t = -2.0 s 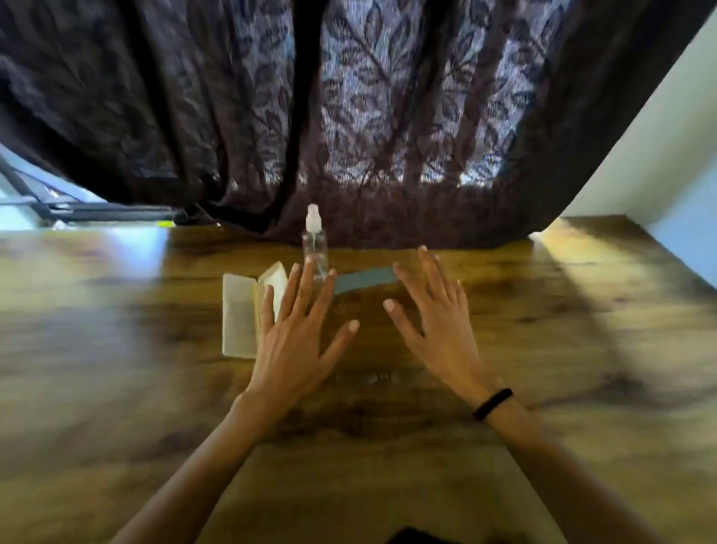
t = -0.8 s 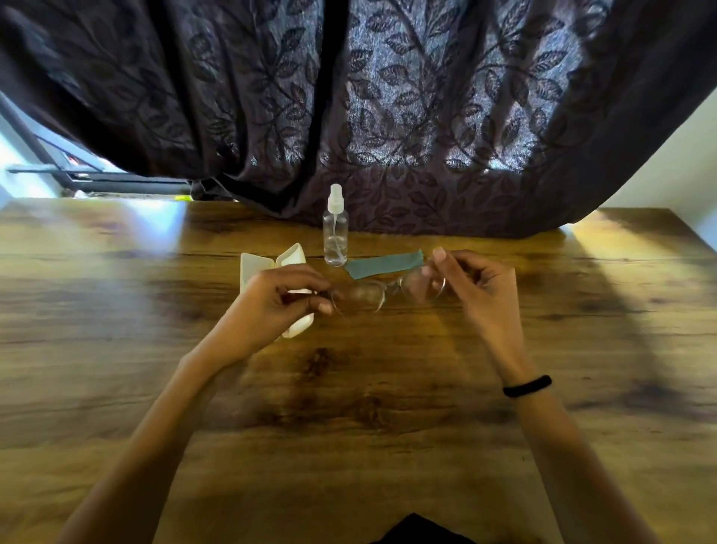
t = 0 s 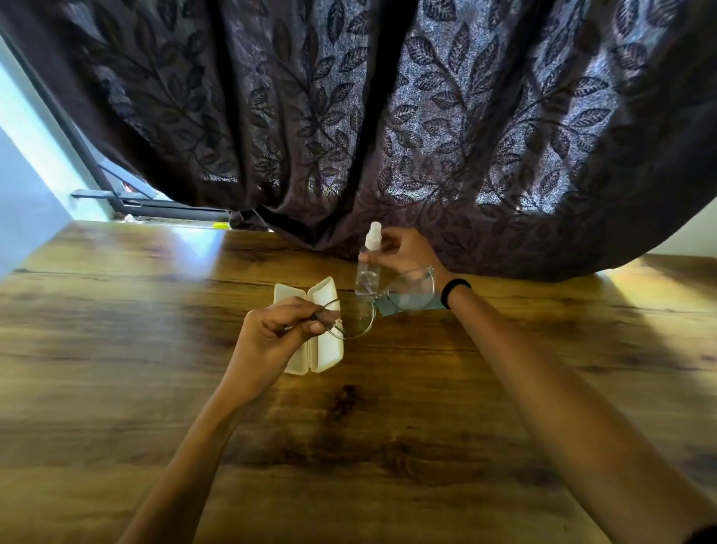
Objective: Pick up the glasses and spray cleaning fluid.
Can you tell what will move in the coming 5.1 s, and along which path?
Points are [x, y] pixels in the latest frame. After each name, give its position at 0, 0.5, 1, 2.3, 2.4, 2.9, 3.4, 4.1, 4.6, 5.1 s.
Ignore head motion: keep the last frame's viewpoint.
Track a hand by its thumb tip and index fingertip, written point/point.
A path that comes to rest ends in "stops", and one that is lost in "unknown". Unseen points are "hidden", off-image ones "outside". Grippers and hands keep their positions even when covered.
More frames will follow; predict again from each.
clear-framed eyeglasses: [379, 299] [406, 299] [424, 298] [429, 302] [429, 300] [425, 289] [392, 313] [389, 310] [394, 306] [394, 303]
small clear spray bottle: [369, 264] [503, 201] [470, 359] [539, 344] [531, 344] [531, 360] [531, 360] [531, 360] [524, 340] [485, 350]
left hand: [322, 323]/[341, 313] [350, 318]/[362, 299] [374, 312]/[386, 302] [373, 317]/[389, 303] [372, 317]/[388, 303] [369, 309]/[384, 309] [374, 288]/[385, 266] [355, 305]/[354, 290] stops
right hand: [358, 259]/[366, 246] [508, 176]/[540, 141] [425, 341]/[433, 287] [506, 315]/[561, 277] [505, 316]/[554, 280] [481, 293]/[483, 279] [462, 275]/[454, 279] [495, 291]/[510, 257] [490, 328]/[544, 286] [446, 324]/[486, 279]

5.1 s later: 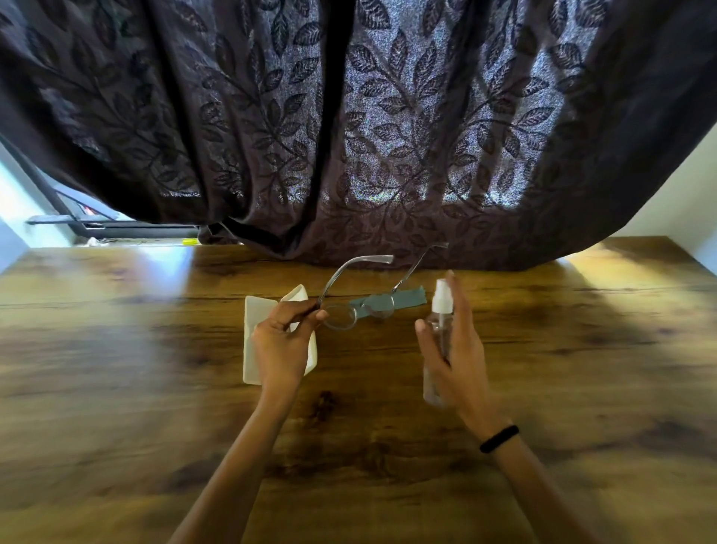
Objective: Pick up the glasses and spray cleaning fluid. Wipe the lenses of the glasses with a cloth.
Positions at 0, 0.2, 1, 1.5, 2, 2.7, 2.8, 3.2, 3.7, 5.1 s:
clear-framed eyeglasses: [361, 305] [363, 303] [370, 301] [364, 297] [356, 293] [327, 286] [325, 286] [326, 287] [326, 287] [340, 286]
small clear spray bottle: [438, 342] [410, 348] [431, 346] [479, 331] stops
green cleaning cloth: [389, 302] [389, 302] [389, 302] [389, 302] [389, 302] [374, 303] [373, 303] [372, 303] [372, 303] [383, 297]
left hand: [323, 312]/[318, 297] [324, 312]/[319, 299] [330, 311]/[327, 299] [326, 309]/[318, 292] [319, 305]/[314, 289] [288, 301]/[282, 285] [288, 301]/[282, 285] [289, 301]/[281, 283] [289, 302]/[281, 285] [299, 299]/[291, 281]
right hand: [412, 320]/[445, 273] [376, 338]/[389, 286] [403, 323]/[416, 283] [461, 317]/[503, 278] [466, 309]/[518, 274] [394, 285]/[392, 286] [392, 285]/[390, 287] [393, 291]/[393, 293] [391, 288]/[394, 290] [407, 288]/[391, 277]

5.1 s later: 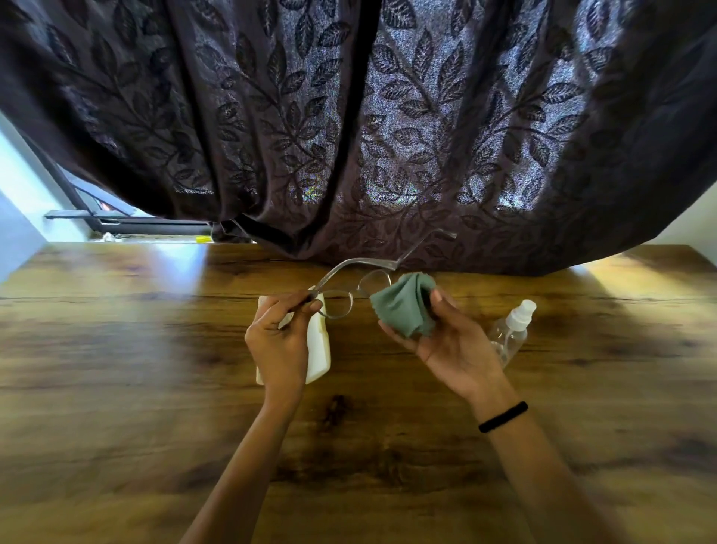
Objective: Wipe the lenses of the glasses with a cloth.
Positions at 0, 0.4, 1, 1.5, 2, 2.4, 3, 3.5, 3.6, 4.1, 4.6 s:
clear-framed eyeglasses: [356, 289] [354, 285] [363, 277] [367, 277] [363, 275] [365, 276] [363, 267] [361, 272] [357, 273] [361, 276] [361, 276]
green cleaning cloth: [404, 304] [368, 302] [338, 293] [349, 294] [360, 293] [350, 298] [360, 285] [353, 304] [379, 280] [384, 278] [385, 277]
left hand: [315, 302]/[308, 283] [327, 304]/[320, 290] [324, 295]/[317, 280] [325, 296]/[318, 278] [322, 290]/[315, 273] [324, 292]/[319, 274] [324, 289]/[314, 273] [319, 290]/[308, 271] [313, 287]/[302, 268] [317, 286]/[304, 268] [319, 285]/[306, 265]
right hand: [426, 295]/[410, 283] [362, 302]/[363, 276] [339, 316]/[332, 286] [360, 315]/[332, 290] [361, 311]/[353, 286] [357, 313]/[338, 289] [363, 307]/[351, 277] [353, 316]/[336, 287] [380, 299]/[370, 266] [399, 296]/[374, 267] [402, 290]/[373, 264]

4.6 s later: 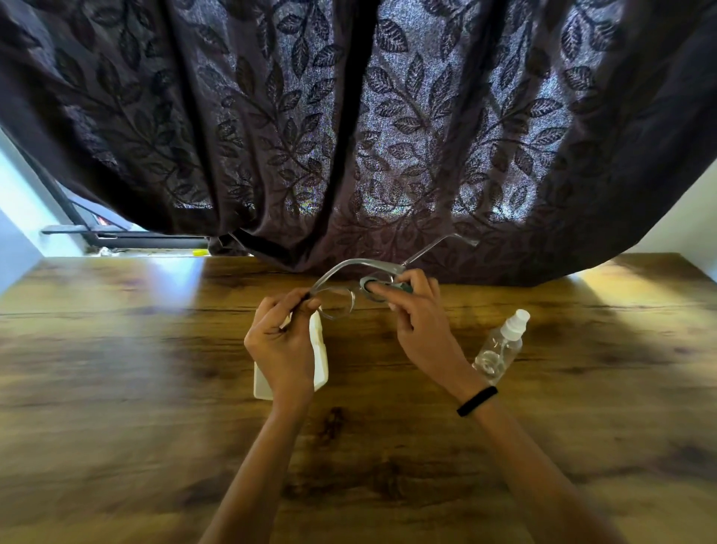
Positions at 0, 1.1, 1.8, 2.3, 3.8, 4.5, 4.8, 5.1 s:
clear-framed eyeglasses: [357, 288] [349, 290] [347, 291] [349, 290] [368, 297] [376, 292] stops
green cleaning cloth: [381, 288] [397, 287] [392, 280] [376, 293] [417, 354] stops
left hand: [316, 297]/[303, 278] [297, 298]/[289, 276] [299, 296]/[287, 277] [304, 296]/[293, 277] [302, 298]/[258, 276] [389, 303]/[387, 258] [385, 290]/[376, 263] [367, 280]/[355, 260]
right hand: [398, 301]/[369, 276] [418, 308]/[389, 280] [409, 303]/[383, 272] [391, 311]/[367, 283] [417, 259]/[415, 254] [386, 278]/[384, 275] [391, 273]/[380, 261] [366, 328]/[385, 270]

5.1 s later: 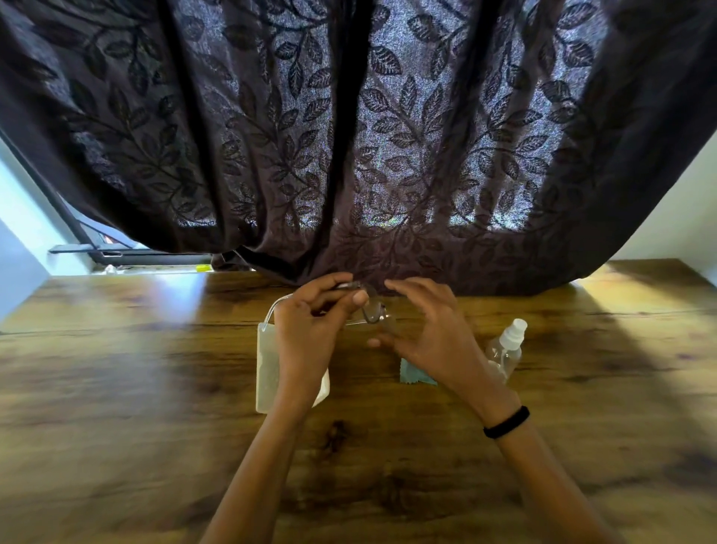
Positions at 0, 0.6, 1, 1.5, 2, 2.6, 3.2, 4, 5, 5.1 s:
clear-framed eyeglasses: [370, 305] [377, 304] [386, 299] [386, 285] [382, 269] [386, 266] [378, 258] [368, 265] [382, 304] [374, 301]
green cleaning cloth: [416, 371] [416, 371] [416, 371] [416, 371] [406, 353] [371, 273] [380, 267] [381, 265] [405, 261] [400, 265]
left hand: [366, 293]/[354, 274] [337, 294]/[338, 270] [331, 300]/[336, 288] [325, 299]/[337, 289] [329, 300]/[338, 287] [340, 298]/[345, 291] [332, 288]/[337, 283] [334, 287]/[339, 280] [339, 348]/[346, 334] [333, 347]/[341, 333]
right hand: [366, 341]/[384, 283] [383, 301]/[381, 296] [401, 286]/[390, 283] [401, 279]/[396, 267] [406, 364]/[400, 350] [378, 292]/[364, 263] [390, 294]/[373, 263] [401, 289]/[374, 257] [429, 281]/[402, 257] [423, 289]/[393, 264]

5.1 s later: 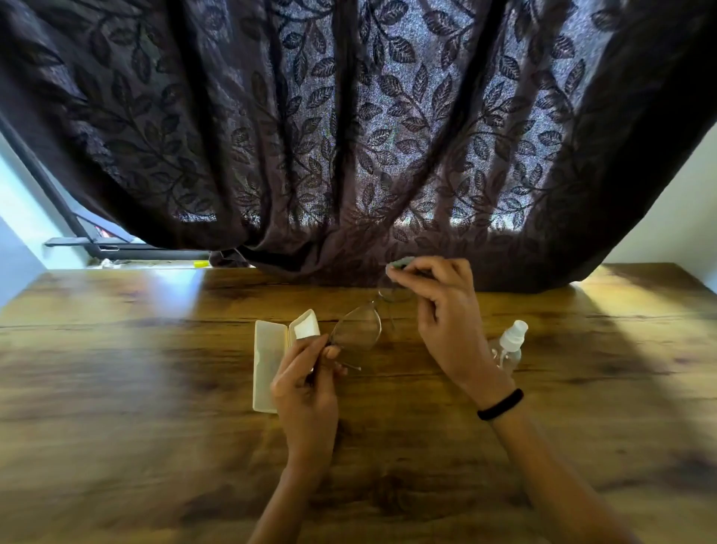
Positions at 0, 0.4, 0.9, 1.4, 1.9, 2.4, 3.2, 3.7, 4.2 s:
clear-framed eyeglasses: [375, 301] [364, 290] [369, 294] [367, 298] [366, 298] [371, 296] [379, 293] [380, 290] [369, 285]
green cleaning cloth: [402, 265] [406, 266] [391, 277] [382, 282] [379, 277] [401, 299] [380, 337] [378, 349] [361, 352]
left hand: [333, 346]/[341, 332] [333, 343]/[339, 330] [343, 341]/[350, 331] [340, 337]/[350, 331] [340, 336]/[348, 332] [342, 335]/[350, 329] [342, 332]/[346, 320] [345, 333]/[347, 318] [340, 330]/[337, 313]
right hand: [424, 289]/[395, 263] [434, 290]/[405, 260] [416, 297]/[386, 275] [407, 303]/[374, 280] [404, 295]/[371, 273] [416, 295]/[390, 264] [379, 306]/[364, 315] [385, 303]/[353, 320] [377, 312]/[339, 322]

